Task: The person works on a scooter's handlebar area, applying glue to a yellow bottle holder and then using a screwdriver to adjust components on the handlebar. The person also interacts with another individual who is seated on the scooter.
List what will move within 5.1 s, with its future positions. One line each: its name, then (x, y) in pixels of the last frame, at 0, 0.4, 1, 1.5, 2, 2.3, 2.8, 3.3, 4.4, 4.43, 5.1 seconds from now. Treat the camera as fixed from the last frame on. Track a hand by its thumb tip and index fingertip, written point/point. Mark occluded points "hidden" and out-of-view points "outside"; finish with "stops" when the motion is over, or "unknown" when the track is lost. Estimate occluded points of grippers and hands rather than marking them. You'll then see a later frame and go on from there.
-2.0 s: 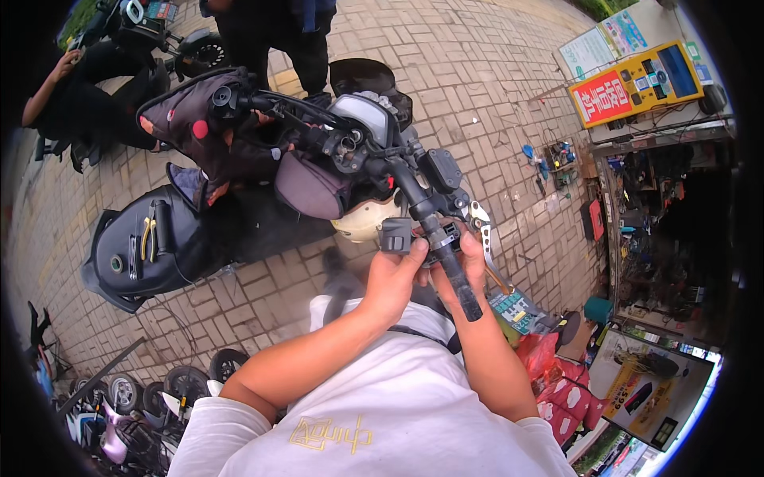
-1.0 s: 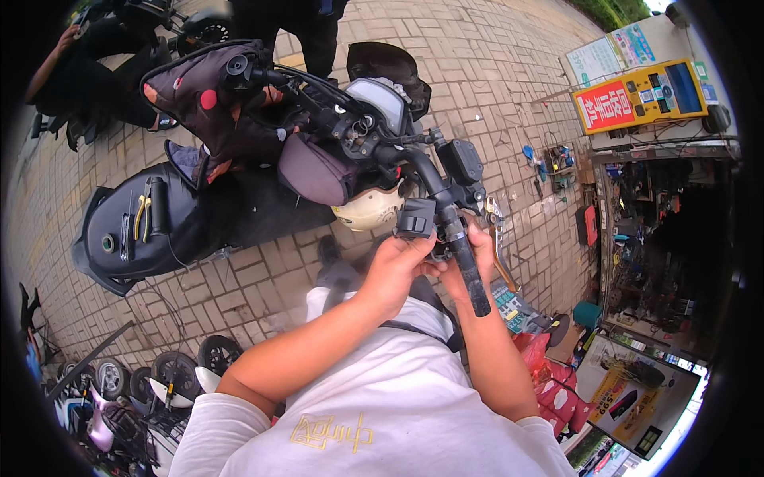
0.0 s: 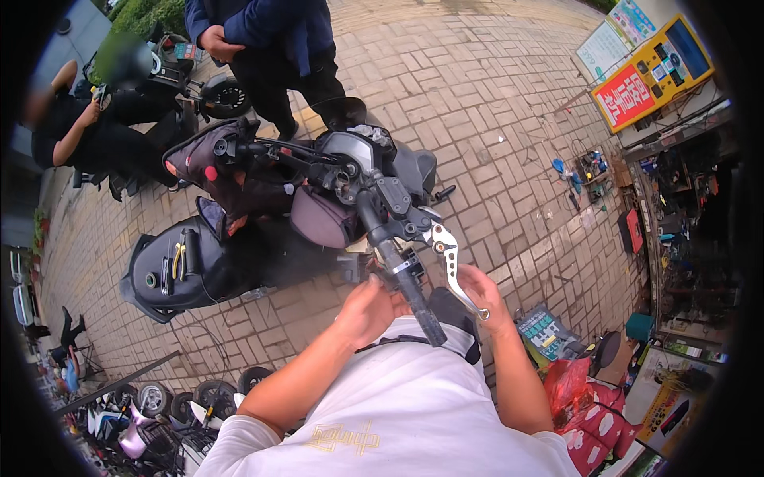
small white glue bottle: hidden hidden hidden hidden hidden hidden hidden hidden (725, 163) (726, 164) (696, 201)
left hand: (370, 270)/(410, 261) (344, 297)/(374, 270) (451, 257)/(442, 270) (564, 142)/(552, 150) (621, 182)/(613, 183) (627, 200)/(621, 200) (661, 176)/(660, 179) (714, 127)/(718, 125) (713, 118)/(718, 117) (713, 119)/(718, 117) (703, 206)/(702, 201)
right hand: (461, 290)/(454, 266) (534, 275)/(526, 272) (569, 254)/(564, 253) (589, 304)/(583, 305) (600, 296)/(597, 297) (655, 287)/(653, 287) (650, 297)/(648, 298) (695, 240)/(695, 241) (730, 166)/(728, 167) (730, 168)/(729, 168) (696, 200)/(695, 199)

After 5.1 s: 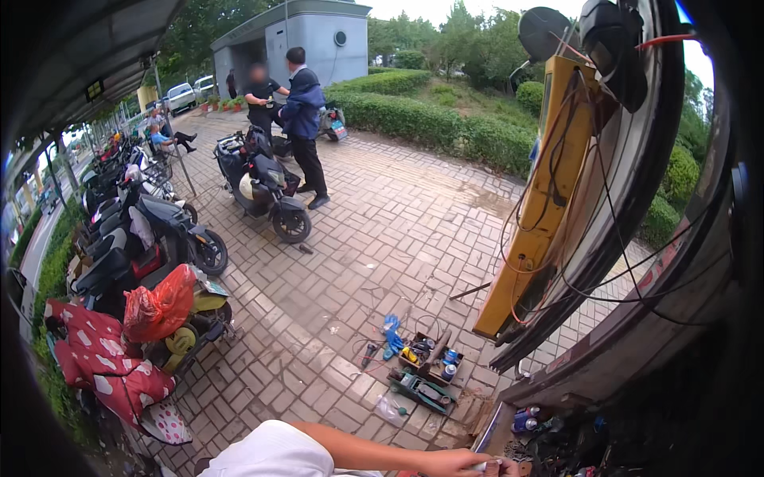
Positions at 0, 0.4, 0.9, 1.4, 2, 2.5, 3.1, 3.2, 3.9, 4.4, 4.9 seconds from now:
small white glue bottle: (489, 467) (342, 346) (313, 240) (312, 176) (344, 137) (356, 111) (356, 100) (353, 100) (340, 98) (336, 100) (333, 101)
small translucent glue cap: hidden hidden hidden hidden hidden (353, 110) (353, 100) (348, 96) (334, 106) hidden hidden
left hand: (482, 475)/(496, 466) (333, 326)/(350, 326) (304, 221)/(316, 225) (305, 169)/(311, 170) (341, 130)/(342, 132) (353, 107)/(354, 107) (351, 97)/(353, 98) (348, 95)/(349, 97) (334, 105)/(335, 106) (346, 98)/(347, 98) (347, 99)/(348, 99)
right hand: (489, 463)/(490, 461) (336, 346)/(339, 340) (311, 234)/(309, 240) (309, 177)/(309, 179) (342, 139)/(343, 142) (355, 114)/(354, 117) (357, 103)/(355, 106) (354, 103)/(352, 105) (340, 97)/(340, 99) (335, 99)/(335, 101) (332, 100)/(335, 102)

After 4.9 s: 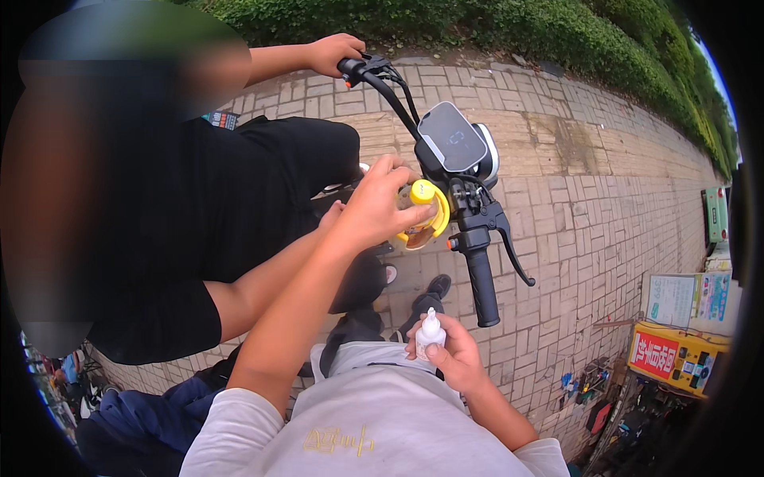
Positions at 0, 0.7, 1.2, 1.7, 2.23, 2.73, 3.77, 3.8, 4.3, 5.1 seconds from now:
small white glue bottle: (430, 336) (419, 297) (420, 290) (428, 293) (432, 290) (392, 299) (403, 339) (403, 337) (398, 309) (398, 300)
yellow cup holder with drink bottle: (421, 215) (406, 209) (407, 207) (408, 211) (412, 213) (405, 212) (413, 213) stops
left hand: (425, 208)/(411, 181) (386, 207)/(389, 227) (385, 211)/(394, 224) (385, 215)/(394, 223) (390, 215)/(397, 228) (385, 212)/(396, 224) (388, 212)/(400, 225) (389, 211)/(401, 225) (392, 205)/(399, 234) (392, 204)/(403, 230)
right hand: (428, 349)/(423, 318) (410, 307)/(422, 287) (411, 300)/(423, 283) (419, 300)/(437, 281) (423, 299)/(433, 282) (394, 310)/(402, 292) (397, 351)/(405, 331) (399, 350)/(406, 331) (404, 320)/(406, 303) (413, 314)/(412, 296)

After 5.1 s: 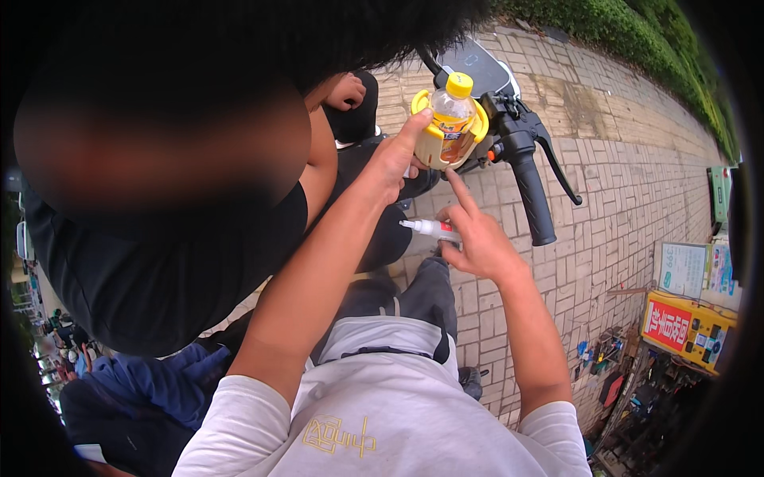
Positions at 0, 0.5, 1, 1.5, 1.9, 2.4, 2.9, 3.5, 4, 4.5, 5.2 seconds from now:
small white glue bottle: (433, 229) (445, 305) (471, 260) (468, 245) (429, 219) (440, 255) (433, 221) (427, 222) (479, 234) (488, 218) (481, 199)
left hand: (426, 112)/(435, 150) (432, 117)/(434, 153) (449, 166)/(404, 134) (442, 159)/(418, 105) (445, 156)/(428, 105) (452, 158)/(429, 102) (453, 153)/(432, 103) (453, 153)/(435, 108) (455, 157)/(437, 108) (454, 159)/(440, 114) (454, 158)/(436, 116)
right hand: (450, 246)/(449, 224) (439, 321)/(447, 297) (468, 274)/(471, 244) (464, 262)/(469, 235) (433, 233)/(439, 208) (435, 271)/(445, 246) (433, 237)/(442, 212) (429, 236)/(437, 211) (466, 246)/(489, 223) (476, 229)/(498, 206) (480, 210)/(483, 179)

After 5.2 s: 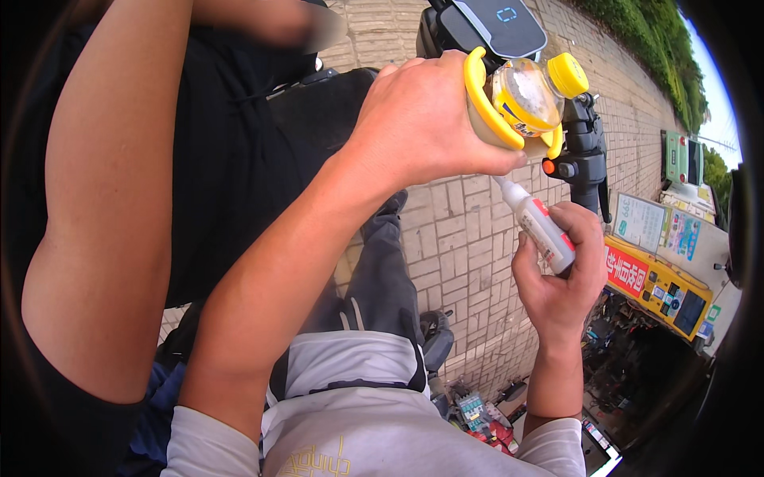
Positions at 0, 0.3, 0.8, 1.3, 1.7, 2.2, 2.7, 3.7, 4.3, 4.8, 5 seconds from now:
yellow cup holder with drink bottle: (511, 109) (512, 105) (513, 96) (511, 92) (512, 93) (526, 101) (527, 99) hidden (528, 104) stops
left hand: (501, 156)/(470, 82) (506, 154)/(468, 83) (504, 148)/(466, 77) (504, 144)/(465, 74) (501, 144)/(464, 72) (514, 154)/(476, 78) (517, 153)/(475, 76) unknown
right hand: (531, 237)/(556, 211) (531, 235)/(554, 204) (532, 230)/(553, 198) (529, 227)/(550, 195) (527, 224)/(547, 192) (530, 239)/(553, 207) (528, 237)/(552, 205) unknown

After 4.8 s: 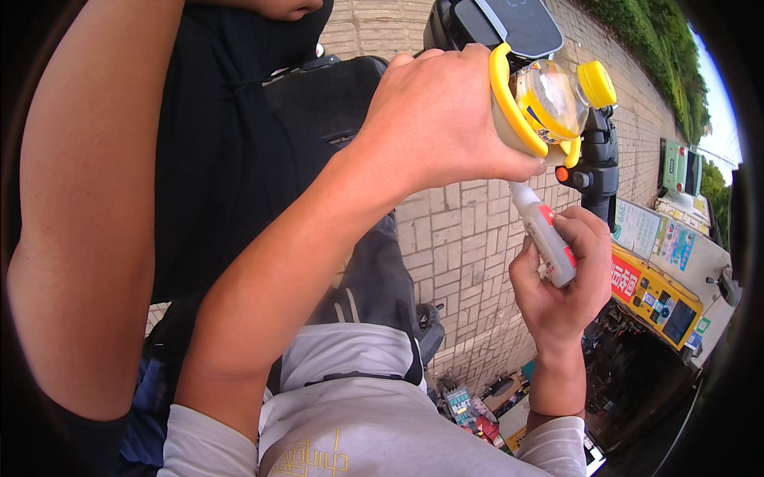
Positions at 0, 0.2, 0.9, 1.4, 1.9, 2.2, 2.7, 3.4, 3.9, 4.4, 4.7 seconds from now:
small white glue bottle: (547, 240) (547, 241) (545, 239) (532, 237) (508, 286) (481, 296) (472, 239) (464, 182) (464, 180) (460, 175) (456, 201)
yellow cup holder with drink bottle: (535, 109) (535, 109) (532, 108) (531, 106) (514, 105) (496, 114) (473, 118) (439, 112) (446, 118) (435, 110) (463, 113)
left hand: (519, 162)/(484, 84) (519, 161)/(483, 83) (517, 161)/(483, 84) (516, 159)/(480, 82) (504, 162)/(479, 70) (498, 171)/(470, 76) (473, 185)/(449, 87) (462, 174)/(452, 86) (472, 184)/(476, 100) (459, 173)/(448, 87) (449, 180)/(414, 88)
right hand: (535, 246)/(561, 215) (537, 246)/(563, 222) (536, 243)/(558, 220) (522, 245)/(546, 216) (514, 313)/(520, 276) (498, 315)/(483, 266) (480, 266)/(465, 220) (446, 175)/(444, 144) (445, 177)/(449, 139) (444, 170)/(444, 134) (427, 204)/(436, 177)

